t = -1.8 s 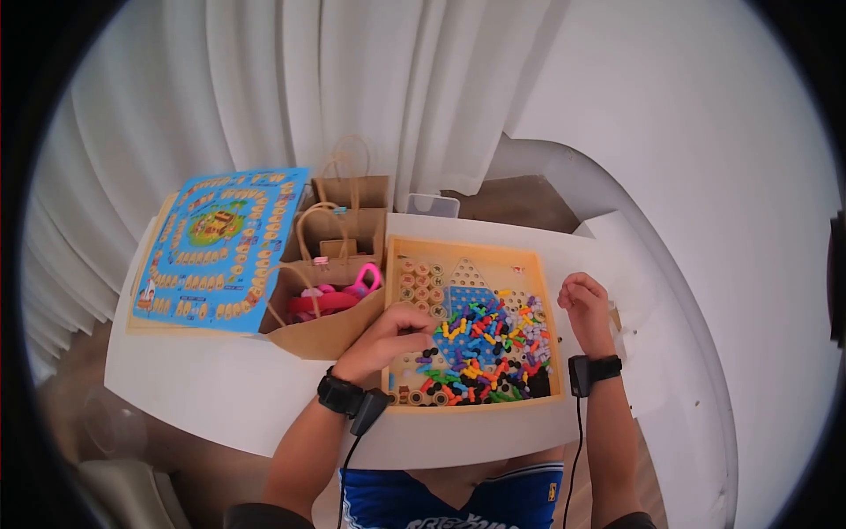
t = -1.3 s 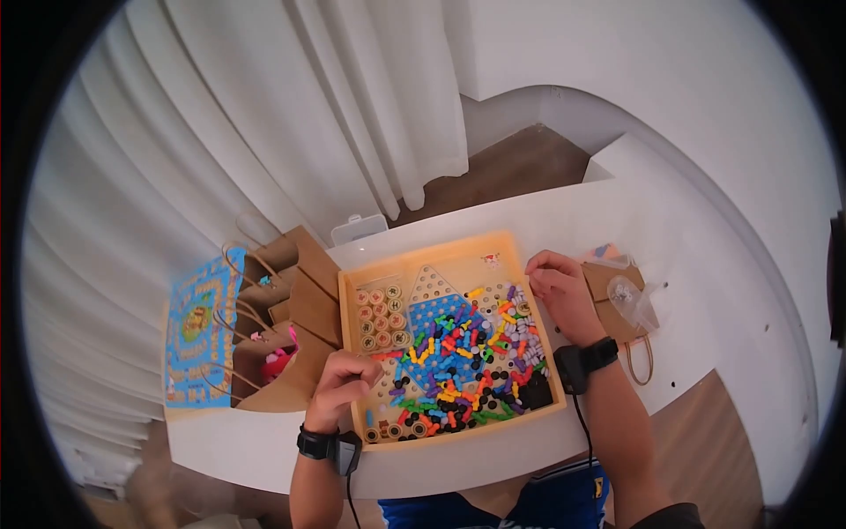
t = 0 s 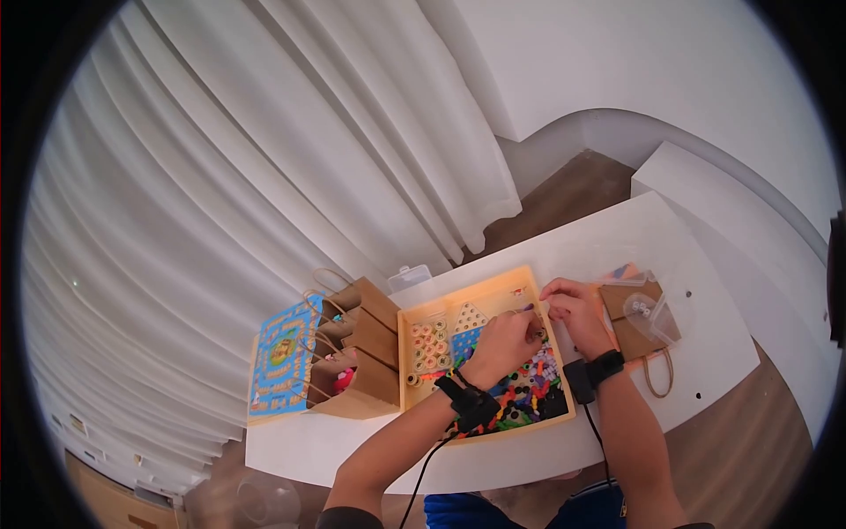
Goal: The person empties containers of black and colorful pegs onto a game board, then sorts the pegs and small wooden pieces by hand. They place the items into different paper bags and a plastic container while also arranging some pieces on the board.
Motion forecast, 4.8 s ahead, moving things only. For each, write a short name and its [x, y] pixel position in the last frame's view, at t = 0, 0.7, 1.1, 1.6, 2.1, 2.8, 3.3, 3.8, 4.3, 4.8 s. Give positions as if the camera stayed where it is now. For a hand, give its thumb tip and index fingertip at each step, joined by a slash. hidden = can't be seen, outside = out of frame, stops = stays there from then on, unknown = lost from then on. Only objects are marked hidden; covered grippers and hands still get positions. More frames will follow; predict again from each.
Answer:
left hand: [534, 341]/[533, 329] [425, 345]/[421, 334] [434, 330]/[431, 320] [416, 349]/[419, 338] [428, 345]/[434, 327] [435, 327]/[435, 316] [433, 323]/[435, 314] [437, 321]/[439, 312] [454, 319]/[458, 314] [440, 318]/[439, 311]

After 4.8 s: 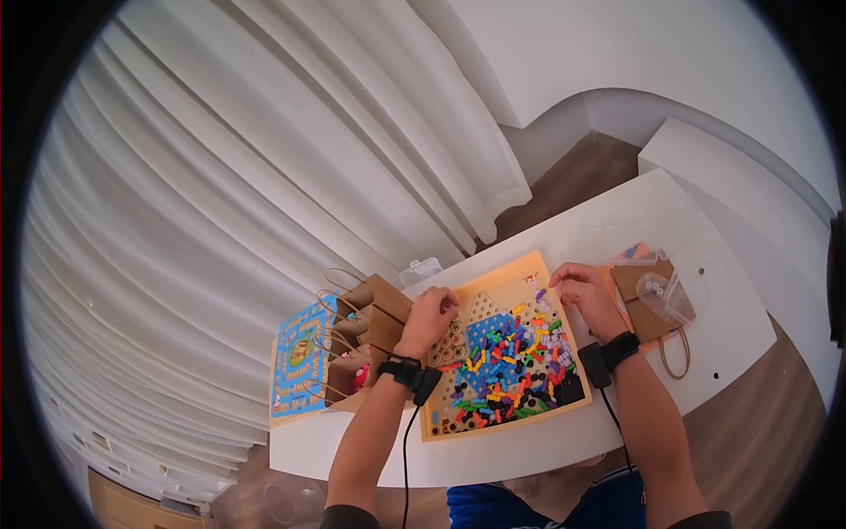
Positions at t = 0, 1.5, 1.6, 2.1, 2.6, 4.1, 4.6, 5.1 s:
left hand: [453, 309]/[452, 302] [433, 373]/[431, 365] [431, 371]/[431, 365] [434, 376]/[434, 370] [449, 385]/[448, 374] [451, 389]/[448, 374] [433, 336]/[428, 323] [438, 330]/[434, 316]

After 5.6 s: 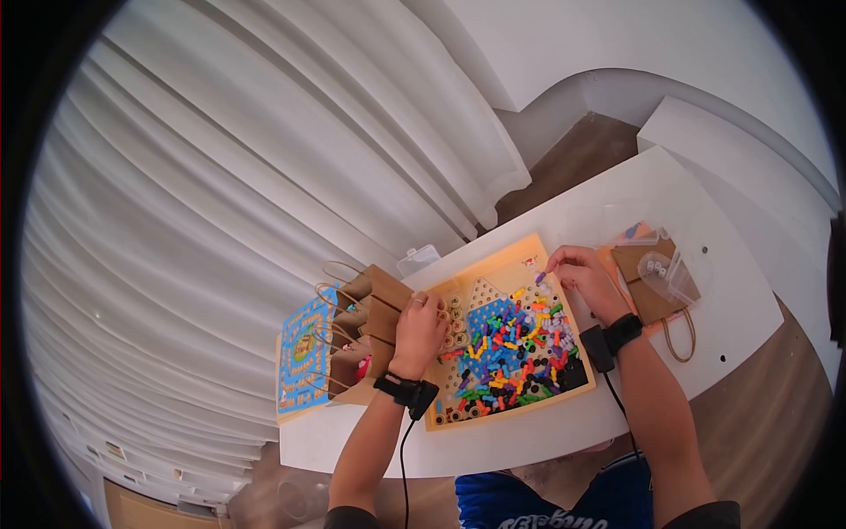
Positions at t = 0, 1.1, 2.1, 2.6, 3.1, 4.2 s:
left hand: [442, 319]/[438, 307] [451, 412]/[455, 403] [446, 401]/[453, 390] [453, 414]/[452, 391] [442, 389]/[448, 373] [442, 384]/[449, 370]

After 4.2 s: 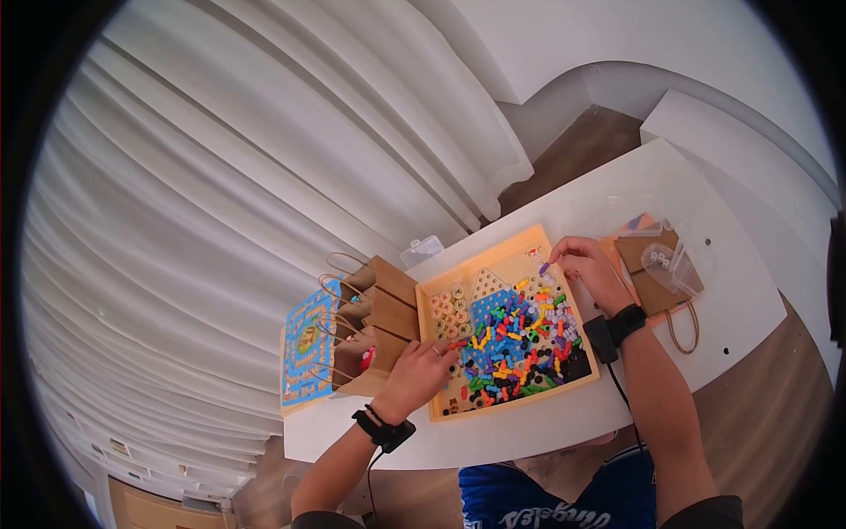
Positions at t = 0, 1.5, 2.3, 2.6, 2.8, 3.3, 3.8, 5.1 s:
left hand: [446, 375]/[453, 360] [453, 370]/[452, 355] [458, 371]/[460, 353] [452, 357]/[449, 343] [449, 324]/[446, 311] [458, 310]/[454, 296] [438, 323]/[437, 309] [473, 381]/[471, 368]

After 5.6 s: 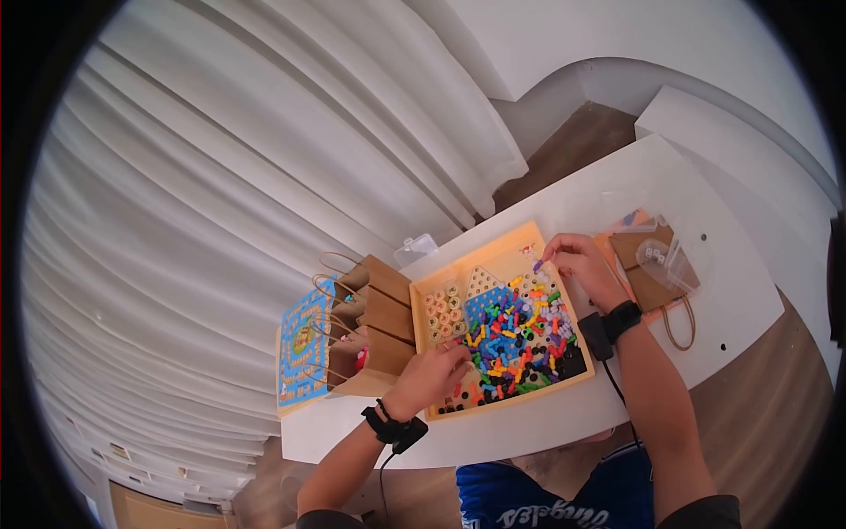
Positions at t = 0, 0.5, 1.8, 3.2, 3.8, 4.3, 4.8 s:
left hand: [466, 369]/[463, 357] [468, 374]/[464, 360] [444, 321]/[436, 310] [458, 404]/[472, 400] [458, 359]/[467, 359] [448, 328]/[444, 341] [438, 342]/[418, 354]

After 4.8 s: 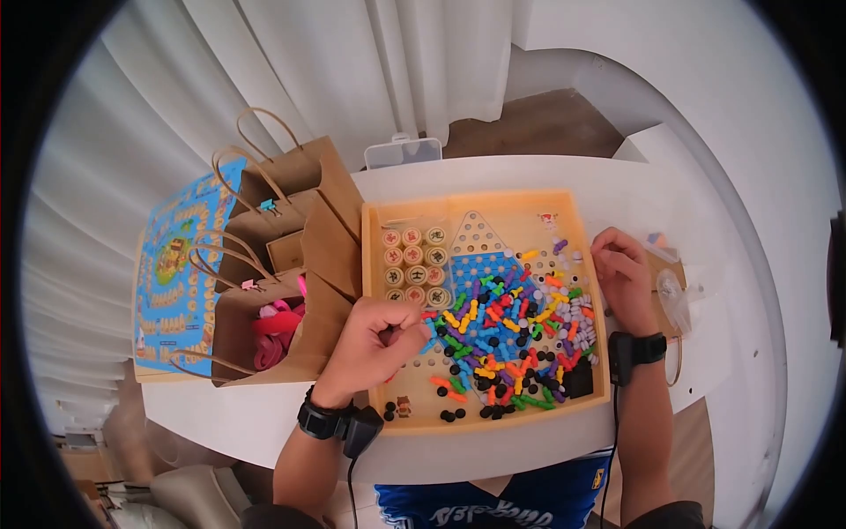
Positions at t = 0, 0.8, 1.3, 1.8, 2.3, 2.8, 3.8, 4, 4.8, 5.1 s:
clear plastic box of round wooden chess pieces: [415, 264] [415, 264] [415, 264] [415, 264] [411, 258] [416, 251] [655, 321] [644, 328] [630, 324] [630, 324]
left hand: [426, 327]/[387, 341] [419, 339]/[383, 348] [425, 366]/[388, 363] [401, 342]/[397, 352] [389, 340]/[385, 348] [387, 336]/[390, 346] [394, 344]/[380, 352] [394, 345]/[377, 354] stops
right hand: [605, 254]/[596, 251] [603, 262]/[593, 258] [488, 215]/[469, 159] [402, 262]/[403, 236] [421, 304]/[411, 271] [411, 323]/[412, 268] [646, 379]/[671, 331] [639, 378]/[657, 336] [653, 256]/[652, 250] [678, 241]/[682, 237]

